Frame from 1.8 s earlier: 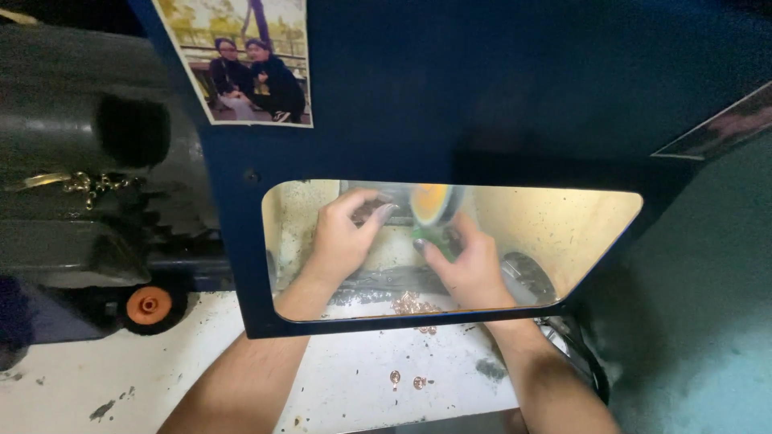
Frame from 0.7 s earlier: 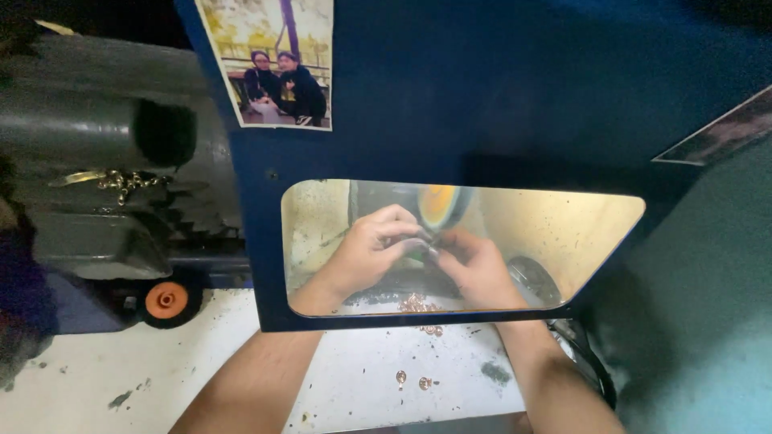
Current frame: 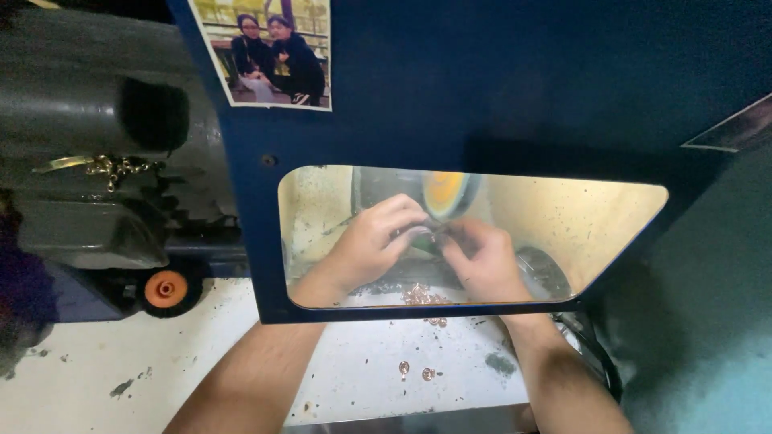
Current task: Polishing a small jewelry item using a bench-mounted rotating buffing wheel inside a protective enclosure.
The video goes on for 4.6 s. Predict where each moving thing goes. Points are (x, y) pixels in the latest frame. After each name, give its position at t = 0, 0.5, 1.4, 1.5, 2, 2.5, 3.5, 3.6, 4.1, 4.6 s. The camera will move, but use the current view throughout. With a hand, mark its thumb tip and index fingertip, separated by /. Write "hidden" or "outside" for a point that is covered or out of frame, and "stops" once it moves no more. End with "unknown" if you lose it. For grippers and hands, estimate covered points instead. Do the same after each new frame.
left hand: (421, 227)/(437, 222) (421, 228)/(436, 223) (432, 221)/(433, 210) (432, 221)/(431, 211) (430, 220)/(434, 213) (441, 228)/(442, 222) (438, 231)/(442, 223) (436, 233)/(437, 224) (429, 227)/(430, 221) (423, 226)/(433, 218)
right hand: (440, 240)/(439, 229) (431, 240)/(429, 231) (449, 230)/(434, 221) (443, 226)/(436, 218) (441, 220)/(444, 223) (445, 229)/(452, 231) (444, 231)/(446, 234) (442, 232)/(444, 235) (426, 234)/(436, 226) (423, 232)/(423, 233)

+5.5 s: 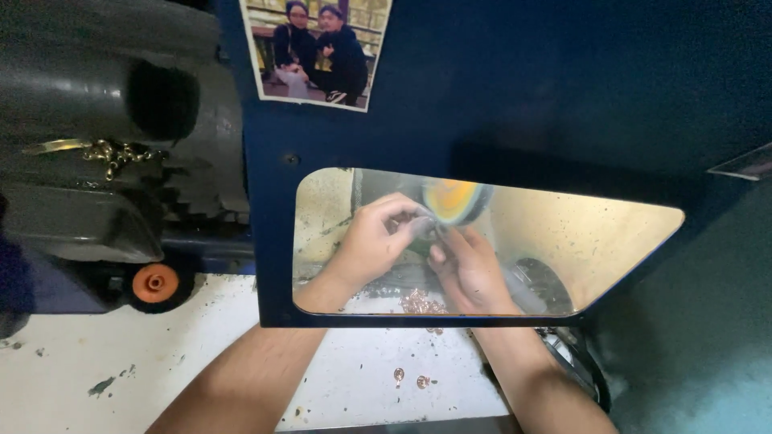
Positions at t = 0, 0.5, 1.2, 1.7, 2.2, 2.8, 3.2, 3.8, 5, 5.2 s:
left hand: (424, 220)/(434, 213) (425, 220)/(434, 211) (428, 235)/(436, 219) (430, 238)/(439, 223) (433, 219)/(433, 210) (430, 237)/(438, 222) (427, 235)/(433, 221) (434, 220)/(437, 210) (435, 223)/(437, 212) (430, 231)/(439, 217)
right hand: (439, 228)/(437, 230) (437, 227)/(440, 231) (436, 242)/(433, 245) (431, 244)/(429, 242) (442, 230)/(437, 234) (432, 245)/(431, 241) (435, 240)/(432, 236) (439, 227)/(430, 228) (441, 225)/(435, 231) (439, 235)/(435, 240)

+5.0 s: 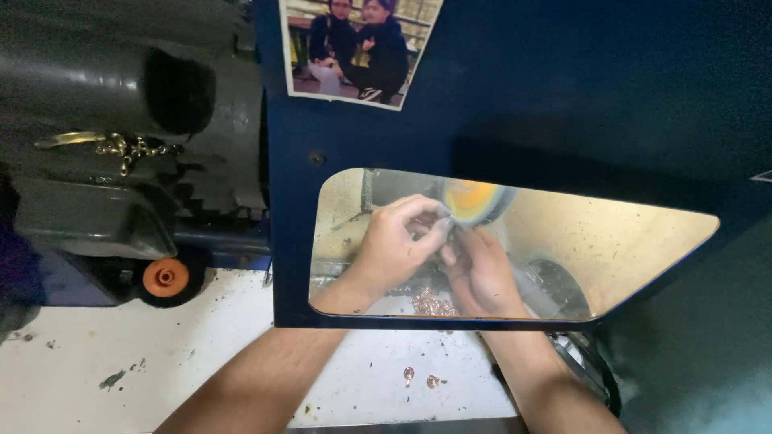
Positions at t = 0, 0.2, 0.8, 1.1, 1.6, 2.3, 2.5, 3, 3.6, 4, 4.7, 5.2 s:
right hand: (454, 224)/(448, 230) (452, 234)/(447, 238) (454, 226)/(447, 231) (455, 225)/(454, 234) (460, 241)/(463, 238) (453, 228)/(451, 234) (453, 230)/(456, 238) (457, 231)/(446, 230) (453, 242)/(460, 232) (457, 226)/(449, 232) (450, 243)/(455, 242) (458, 236)/(457, 234)

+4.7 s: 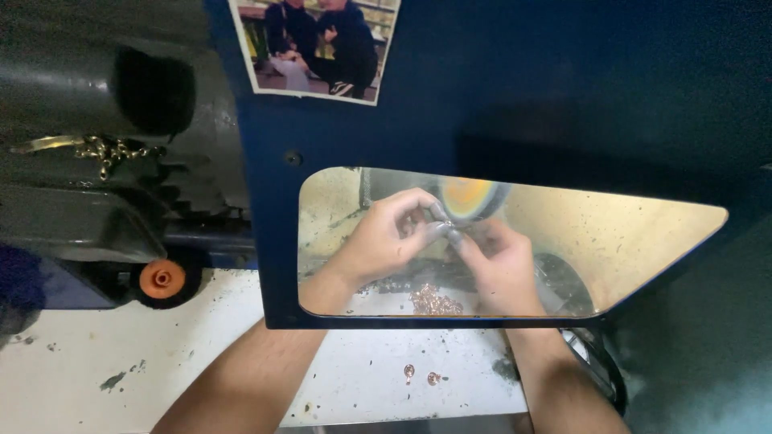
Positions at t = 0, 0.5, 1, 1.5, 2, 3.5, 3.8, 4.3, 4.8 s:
right hand: (449, 238)/(454, 237) (457, 232)/(456, 229) (451, 221)/(455, 230) (454, 225)/(455, 223) (451, 228)/(455, 225) (457, 233)/(451, 229) (456, 220)/(445, 217) stops

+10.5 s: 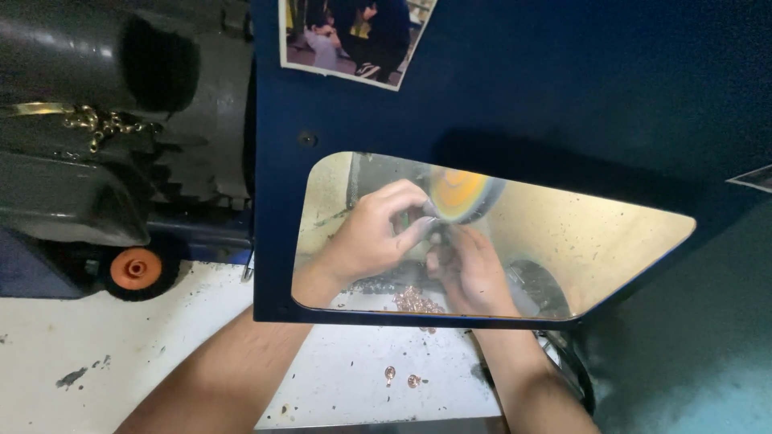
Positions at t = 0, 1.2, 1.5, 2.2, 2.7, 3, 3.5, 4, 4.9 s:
small rose-gold jewelry piece: (439, 222) (438, 226) (436, 216) (436, 228) (433, 236) (432, 239) (444, 231) (443, 262) hidden
left hand: (433, 219)/(439, 211) (429, 220)/(436, 213) (429, 212)/(434, 205) (430, 220)/(439, 212) (430, 230)/(439, 224) (430, 233)/(441, 224) (439, 232)/(438, 219) (440, 235)/(439, 236) (406, 281)/(425, 263)
right hand: (446, 224)/(434, 230) (436, 235)/(432, 236) (439, 225)/(434, 226) (438, 243)/(433, 238) (436, 237)/(429, 238) (429, 247)/(426, 247) (439, 223)/(429, 222) (446, 266)/(441, 258) (450, 307)/(437, 278)

